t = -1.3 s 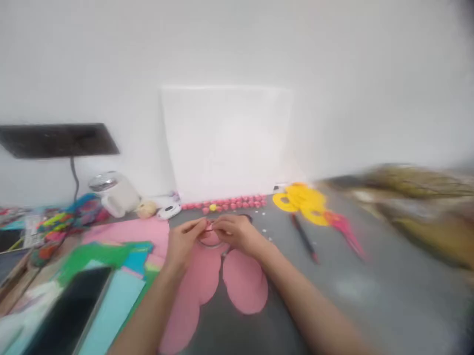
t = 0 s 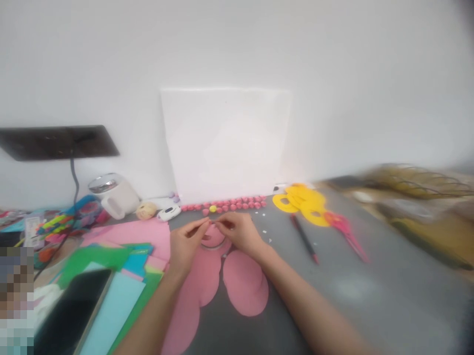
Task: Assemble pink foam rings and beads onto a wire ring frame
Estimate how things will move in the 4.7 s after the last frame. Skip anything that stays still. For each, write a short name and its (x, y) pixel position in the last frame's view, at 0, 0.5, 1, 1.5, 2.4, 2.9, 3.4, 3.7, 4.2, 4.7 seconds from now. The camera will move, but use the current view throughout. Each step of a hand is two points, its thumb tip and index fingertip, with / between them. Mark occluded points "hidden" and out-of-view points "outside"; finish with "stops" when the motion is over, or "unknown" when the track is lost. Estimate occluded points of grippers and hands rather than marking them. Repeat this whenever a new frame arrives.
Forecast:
left hand: (210, 223)/(208, 219) (210, 223)/(208, 217) (209, 223)/(208, 217) (212, 224)/(211, 219) (215, 227)/(216, 223) (216, 228)/(217, 224) (215, 228)/(216, 223) (208, 222)/(208, 219) (206, 221)/(207, 218) (212, 224)/(215, 221)
right hand: (220, 224)/(216, 229) (218, 222)/(221, 223) (215, 225)/(218, 228) (217, 224)/(215, 227) (218, 228)/(217, 230) (218, 230)/(216, 232) (220, 230)/(216, 230) (224, 217)/(224, 225) (219, 225)/(221, 219) (220, 222)/(218, 227)

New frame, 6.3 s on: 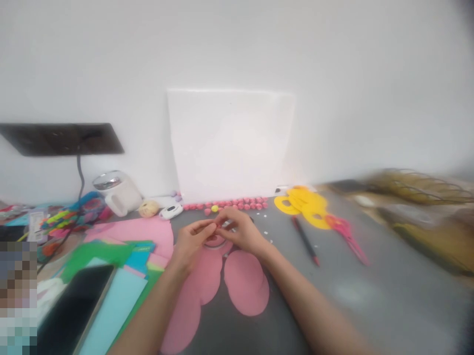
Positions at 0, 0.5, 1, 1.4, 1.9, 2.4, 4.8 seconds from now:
right hand: (217, 230)/(217, 228) (218, 230)/(215, 223) (220, 224)/(214, 220) (221, 223)/(215, 220) (220, 223)/(218, 227) (218, 227)/(215, 220) (239, 223)/(233, 221)

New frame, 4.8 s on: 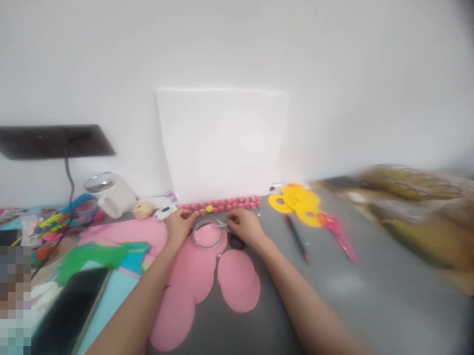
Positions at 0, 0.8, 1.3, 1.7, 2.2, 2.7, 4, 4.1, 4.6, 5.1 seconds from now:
pink spiral-cut paper ring: (236, 274) (236, 274) (236, 274) (240, 274) (241, 276) (236, 279) (217, 219) (211, 212) (211, 221) (209, 238)
right hand: (233, 223)/(227, 221) (229, 229)/(230, 224) (234, 230)/(239, 224) (236, 226)/(240, 224) (237, 224)/(238, 222) (237, 225)/(238, 223) (225, 213)/(222, 206) (227, 205)/(223, 205) (223, 219)/(218, 212) (220, 224)/(219, 220)

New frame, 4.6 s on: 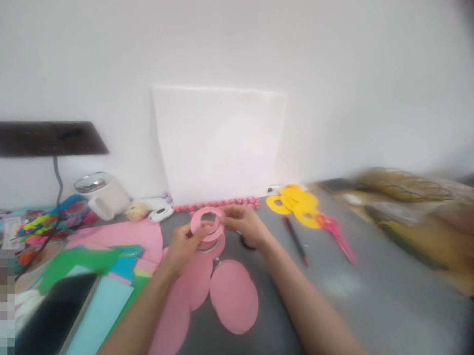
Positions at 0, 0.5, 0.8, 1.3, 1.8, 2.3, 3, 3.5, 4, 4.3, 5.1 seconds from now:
pink spiral-cut paper ring: (207, 223) (205, 240) (208, 243) (205, 241) (209, 250) stops
left hand: (211, 227)/(211, 224) (204, 223)/(207, 230) (212, 227)/(212, 233) (203, 223)/(208, 225) (213, 229)/(215, 235) (209, 227)/(211, 235) (210, 227)/(213, 236) (210, 227)/(212, 237) (211, 228)/(212, 239) stops
right hand: (220, 220)/(216, 213) (218, 226)/(216, 222) (216, 225)/(216, 222) (217, 227)/(212, 223) (214, 230)/(213, 229) (215, 232)/(210, 226) (215, 230)/(214, 225) stops

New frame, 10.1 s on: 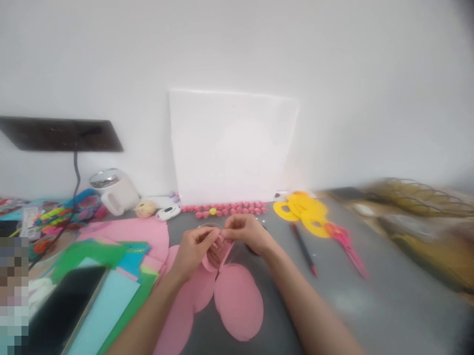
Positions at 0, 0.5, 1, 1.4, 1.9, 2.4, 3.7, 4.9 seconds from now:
pink spiral-cut paper ring: (219, 251) (221, 253) (223, 255) (222, 255) (228, 268) (225, 260) (222, 246) (221, 242)
left hand: (222, 230)/(224, 241) (223, 231)/(224, 242) (224, 234)/(228, 240) (224, 237)/(229, 247) (231, 250)/(232, 252) (226, 238)/(228, 245) (216, 228)/(216, 233) (216, 228)/(217, 235)
right hand: (222, 235)/(228, 232) (223, 234)/(226, 225) (223, 235)/(227, 226) (223, 237)/(225, 227) (216, 246)/(216, 235) (221, 235)/(217, 230) (223, 223)/(221, 222) (228, 217)/(229, 216)

